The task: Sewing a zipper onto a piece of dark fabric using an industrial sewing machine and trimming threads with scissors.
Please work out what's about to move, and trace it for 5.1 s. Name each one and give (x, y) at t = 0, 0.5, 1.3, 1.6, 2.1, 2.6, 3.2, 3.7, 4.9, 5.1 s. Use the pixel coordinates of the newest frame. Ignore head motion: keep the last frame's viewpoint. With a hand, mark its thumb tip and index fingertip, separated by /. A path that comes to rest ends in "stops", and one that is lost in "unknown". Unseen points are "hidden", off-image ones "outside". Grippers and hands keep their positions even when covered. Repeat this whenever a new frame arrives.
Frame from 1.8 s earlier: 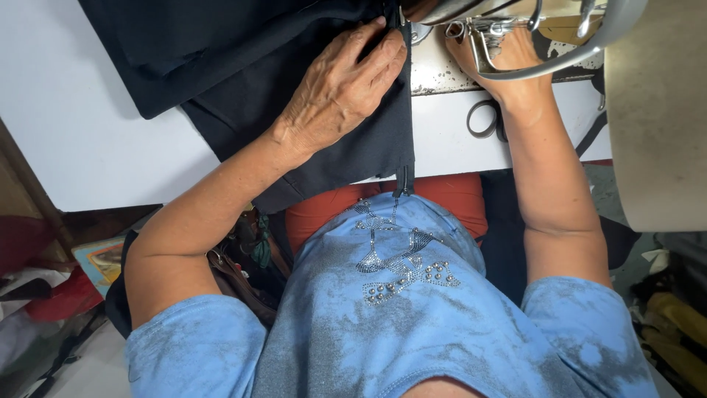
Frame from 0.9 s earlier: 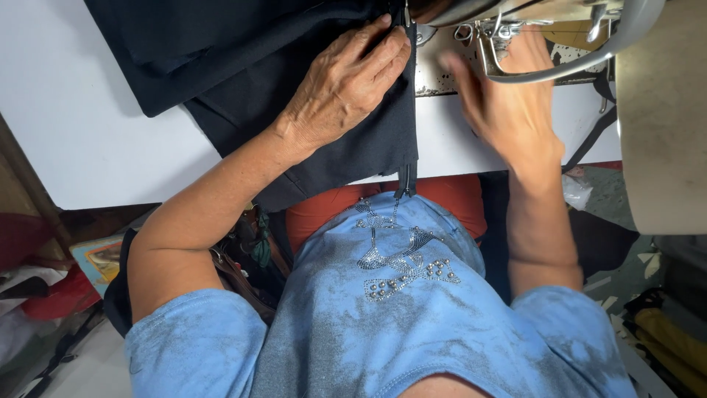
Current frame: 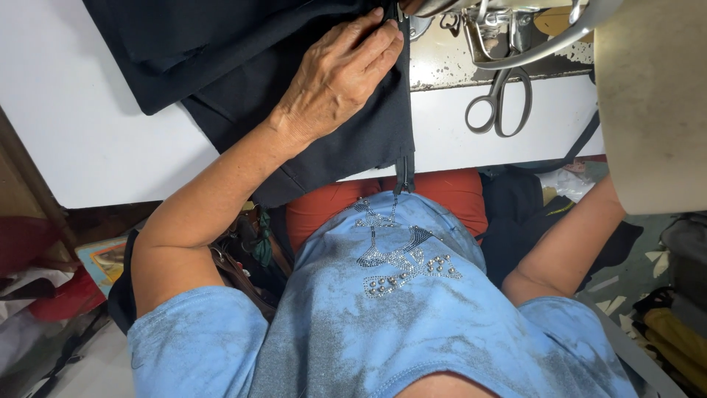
dark fabric with black zipper: (276, 80) (271, 96) (271, 105) (272, 103) (273, 100) (271, 96) (262, 90) (262, 90) (265, 91) (264, 97)
left hand: (386, 41)/(398, 36) (375, 48)/(392, 48) (381, 70)/(384, 83) (378, 70)/(383, 85) (375, 64)/(374, 86) (373, 69)/(380, 85) (380, 61)/(387, 68) (377, 68)/(386, 64) (394, 139)/(384, 86) (378, 116)/(378, 93)
right hand: (616, 93)/(593, 79) (617, 115)/(614, 92) (420, 115)/(407, 108) (423, 118)/(407, 110) (420, 118)/(409, 110) (425, 117)/(408, 108) (412, 76)/(392, 70) (408, 74)/(395, 74) (432, 87)/(416, 76) (430, 108)/(414, 100)

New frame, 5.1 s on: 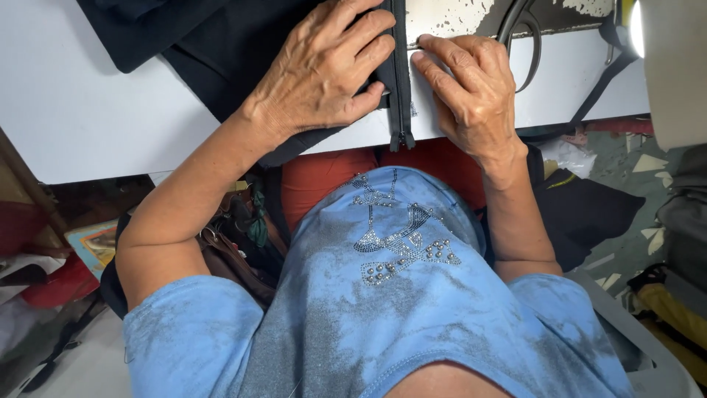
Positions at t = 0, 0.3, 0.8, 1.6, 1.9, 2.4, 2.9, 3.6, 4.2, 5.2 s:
dark fabric with black zipper: (254, 53) (256, 54) (258, 53) (257, 49) (255, 51) (251, 53) (249, 43) (247, 11) (249, 6) outside
left hand: (379, 75)/(378, 47) (379, 48)/(380, 50) (386, 58)/(379, 52) (382, 60)/(384, 52) (382, 59)/(386, 52) (379, 64)/(382, 55) (378, 60)/(386, 51) outside (387, 9)/(390, 4) (396, 3)/(399, 5)
right hand: (434, 63)/(418, 55) (424, 70)/(411, 65) (417, 85)/(407, 76) (424, 82)/(410, 76) (438, 83)/(412, 78) (444, 68)/(410, 52) (417, 53)/(401, 49) (416, 9)/outside (416, 19)/(406, 0) (426, 61)/(421, 37)

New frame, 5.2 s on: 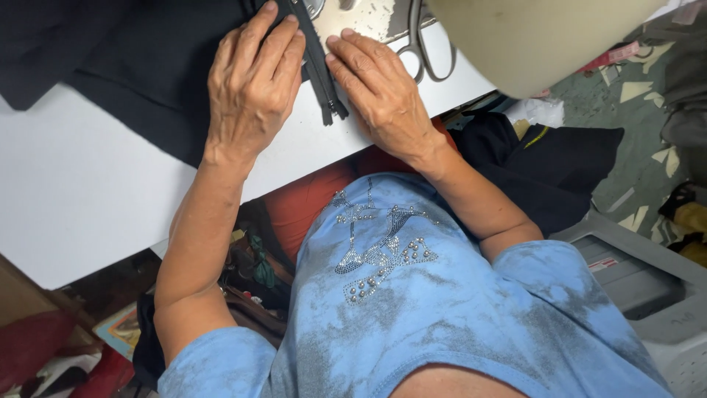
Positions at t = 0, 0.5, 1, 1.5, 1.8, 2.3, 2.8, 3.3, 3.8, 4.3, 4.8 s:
dark fabric with black zipper: (166, 64) (167, 58) (154, 73) (165, 84) (166, 86) (171, 92) (178, 101) (178, 106) (168, 99) (166, 84) (150, 74)
left hand: (295, 33)/(299, 34) (296, 33)/(300, 35) (285, 35)/(293, 35) (287, 37)/(293, 37) (286, 40)/(293, 40) (285, 45)/(292, 45) (286, 53)/(293, 58) (280, 53)/(288, 67) (290, 55)/(291, 64) (285, 53)/(298, 52) (271, 17)/(276, 12)
right hand: (343, 74)/(331, 55) (345, 77)/(333, 64) (355, 67)/(331, 57) (352, 70)/(331, 66) (356, 71)/(330, 67) (363, 73)/(328, 66) (356, 70)/(320, 59) (341, 71)/(321, 69) (331, 71)/(306, 59) (323, 65)/(311, 61) (308, 33)/(291, 22)

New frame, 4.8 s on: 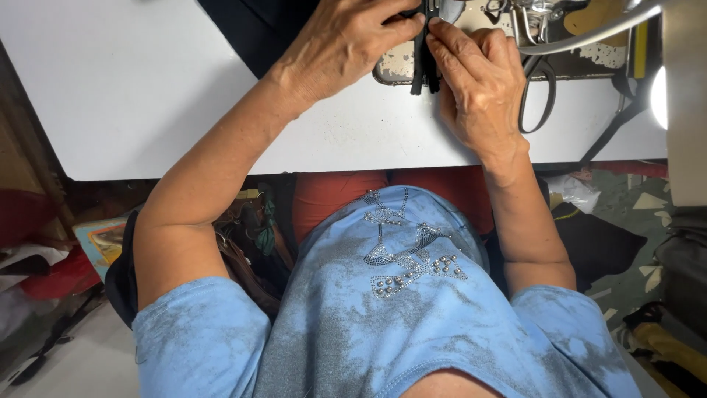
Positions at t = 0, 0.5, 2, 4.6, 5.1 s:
dark fabric with black zipper: (276, 24) (268, 25) (270, 14) outside outside
left hand: (408, 18)/(416, 17) (411, 13)/(421, 16) (406, 16)/(419, 20) outside outside
right hand: (440, 50)/(429, 33) (461, 54)/(442, 53) (656, 121)/(670, 112) unknown

